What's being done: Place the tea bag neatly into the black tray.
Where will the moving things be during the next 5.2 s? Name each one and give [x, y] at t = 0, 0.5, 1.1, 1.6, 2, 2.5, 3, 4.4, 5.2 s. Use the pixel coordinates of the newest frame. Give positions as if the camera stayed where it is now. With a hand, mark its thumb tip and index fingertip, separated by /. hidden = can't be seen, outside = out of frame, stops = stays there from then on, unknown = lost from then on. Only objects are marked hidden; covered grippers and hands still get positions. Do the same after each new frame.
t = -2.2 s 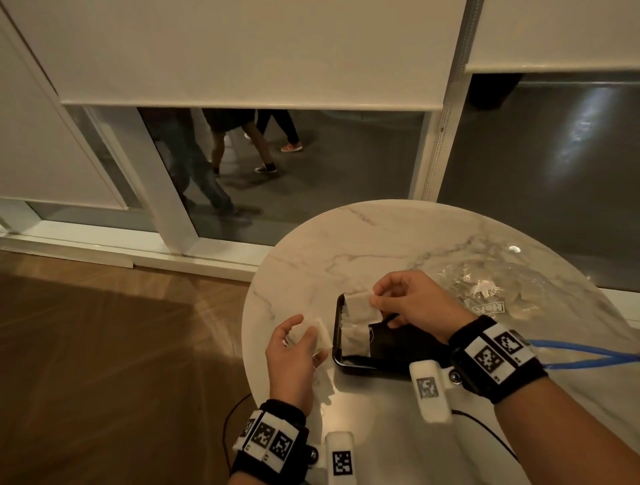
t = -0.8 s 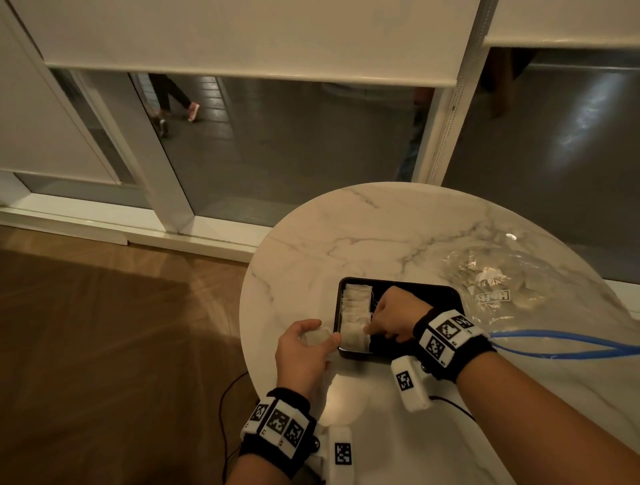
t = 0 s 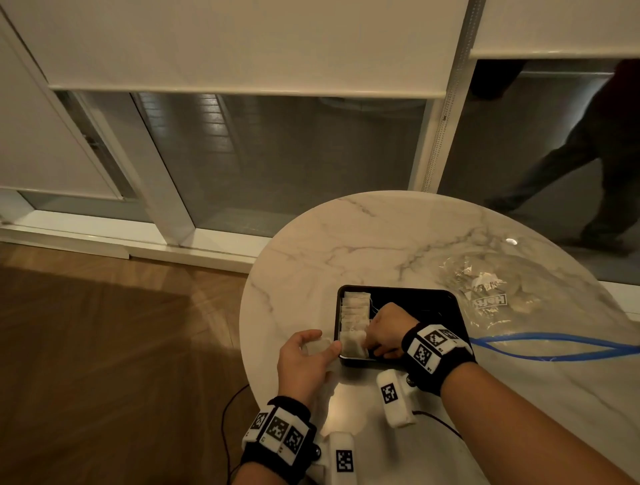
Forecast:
small bunch of white tea bags: [317, 346] [317, 347] [317, 347] [328, 336] [337, 325] [338, 319] [315, 337] hidden hidden
white tea bag: hidden hidden hidden hidden hidden [374, 317] [391, 319] [356, 346] [353, 340]
left hand: [337, 325]/[324, 326] [341, 328]/[327, 324] [338, 330]/[321, 326] [332, 331]/[322, 327] [321, 320]/[333, 299] [346, 315]/[339, 296] [304, 329]/[320, 319] [348, 352]/[329, 325] [367, 337]/[336, 323]
right hand: [365, 343]/[368, 341] [366, 339]/[369, 336] [363, 347]/[367, 341] [368, 340]/[371, 333] [378, 307]/[373, 311] [382, 316]/[379, 313] [398, 315]/[403, 307] [373, 338]/[370, 332] [369, 337]/[363, 329]

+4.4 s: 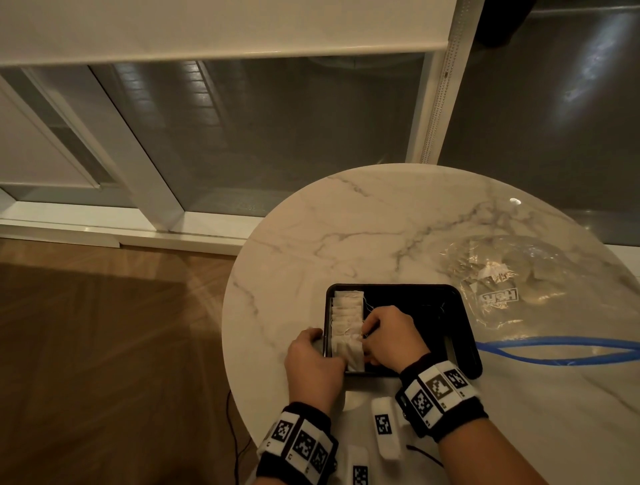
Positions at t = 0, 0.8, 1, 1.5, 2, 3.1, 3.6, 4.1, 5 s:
small bunch of white tea bags: hidden hidden hidden hidden hidden [351, 332] [364, 357] [358, 354] hidden
white tea bag: hidden hidden hidden hidden hidden [368, 322] [396, 330] [370, 315] [380, 308]
left hand: [341, 356]/[319, 326] [360, 343]/[328, 323] [363, 345]/[327, 325] [352, 356]/[326, 327] [352, 359]/[324, 328] [364, 332]/[344, 289] [362, 325]/[371, 323] [368, 329]/[367, 325] [332, 344]/[320, 329]
right hand: [367, 341]/[364, 337] [363, 339]/[356, 331] [364, 340]/[356, 336] [356, 333]/[359, 333] [356, 326]/[365, 319] [382, 315]/[376, 317] [408, 318]/[397, 315] [386, 328]/[383, 328] [399, 302]/[398, 307]

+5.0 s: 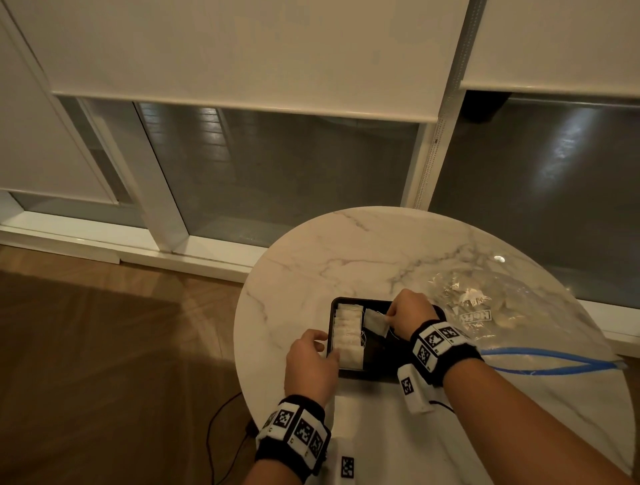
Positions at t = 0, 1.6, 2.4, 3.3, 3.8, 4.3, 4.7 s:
white tea bag: hidden hidden hidden [366, 332] [376, 327] [375, 325] [373, 320]
left hand: [335, 345]/[325, 332] [333, 344]/[325, 332] [308, 327]/[310, 314] [356, 320]/[357, 300] [306, 330]/[315, 314] [328, 345]/[324, 335] [327, 342]/[324, 333]
right hand: [392, 317]/[391, 322] [386, 317]/[389, 321] [392, 313]/[392, 319] [376, 324]/[374, 324] [384, 331]/[395, 326] [389, 332]/[389, 326] [381, 327]/[385, 327]

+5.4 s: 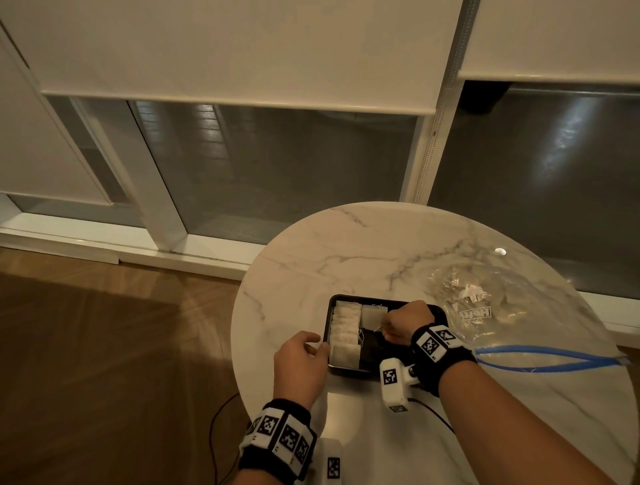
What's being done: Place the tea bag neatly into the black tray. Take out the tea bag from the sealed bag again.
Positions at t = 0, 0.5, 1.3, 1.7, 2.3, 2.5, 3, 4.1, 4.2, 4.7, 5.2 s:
clear zip bag with blue seal: [504, 316] [504, 316] [504, 316] [504, 316] [504, 316] [504, 316] [504, 316] [500, 317] [502, 316] [491, 316] [487, 312]
white tea bag: hidden [340, 319] [379, 319] [373, 325] [371, 325] [372, 324] [366, 322] stops
left hand: [324, 339]/[319, 332] [326, 324]/[333, 296] [360, 350]/[358, 340] [371, 368]/[364, 386] [372, 359]/[362, 361] [370, 360]/[364, 376] [370, 357]/[366, 361] [479, 352]/[481, 331] [475, 343]/[484, 331] [485, 373]/[503, 340] [476, 403]/[500, 343]
right hand: [382, 327]/[386, 327] [357, 321]/[353, 327] [390, 321]/[383, 315] [385, 321]/[377, 317] [384, 321]/[380, 316] [388, 319]/[382, 313] [374, 330]/[364, 331] [502, 381]/[484, 367] [504, 367]/[488, 350] [522, 318]/[519, 315] [488, 307]/[486, 289]

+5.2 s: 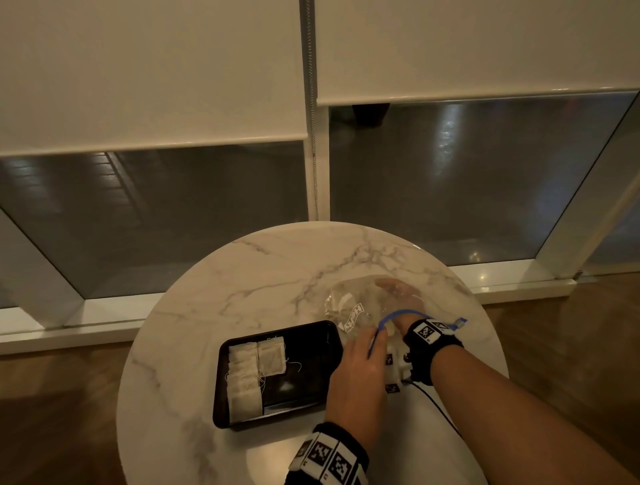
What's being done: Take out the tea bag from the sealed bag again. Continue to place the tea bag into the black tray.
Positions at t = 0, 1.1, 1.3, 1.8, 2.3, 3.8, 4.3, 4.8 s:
clear zip bag with blue seal: [383, 311] [378, 315] [376, 309] [370, 296] [372, 304] stops
thick stack of white tea bags: hidden hidden hidden [384, 338] [326, 364] [196, 386] stops
left hand: [376, 406]/[385, 342] [373, 397]/[373, 339] [361, 373]/[368, 323] [361, 349]/[366, 320] [325, 361]/[330, 349] [196, 377]/[197, 366] [198, 373]/[197, 364] [199, 372]/[200, 362]
right hand: [381, 307]/[378, 290] [360, 311]/[349, 300] [365, 307]/[368, 315] [385, 347]/[385, 348] [331, 379]/[326, 376] [270, 368]/[275, 367] [272, 368]/[273, 366] [274, 364]/[276, 359]

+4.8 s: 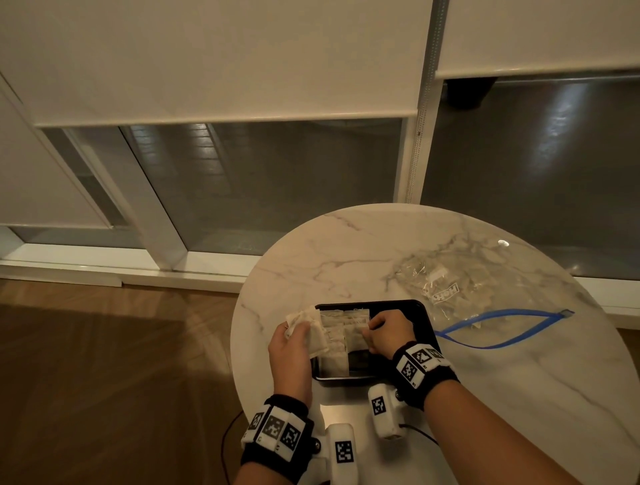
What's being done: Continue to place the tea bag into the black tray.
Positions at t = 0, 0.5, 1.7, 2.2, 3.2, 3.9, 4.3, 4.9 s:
thick stack of white tea bags: [308, 332] [323, 326] [381, 329] [366, 329] [313, 337] [310, 338] [311, 337] [325, 335]
white tea bag: hidden hidden [401, 317] [400, 317] [359, 348] stops
left hand: [308, 323]/[310, 314] [325, 312]/[322, 306] [387, 327]/[376, 308] [370, 326]/[365, 312] [313, 335]/[307, 323] [310, 334]/[305, 322] [311, 333]/[305, 320] [328, 332]/[318, 319]
right hand: [365, 333]/[368, 329] [377, 311]/[377, 312] [403, 318]/[398, 311] [408, 311]/[403, 310] [368, 344]/[366, 341] [361, 354]/[371, 324] [359, 349]/[368, 325] [357, 316]/[355, 316]

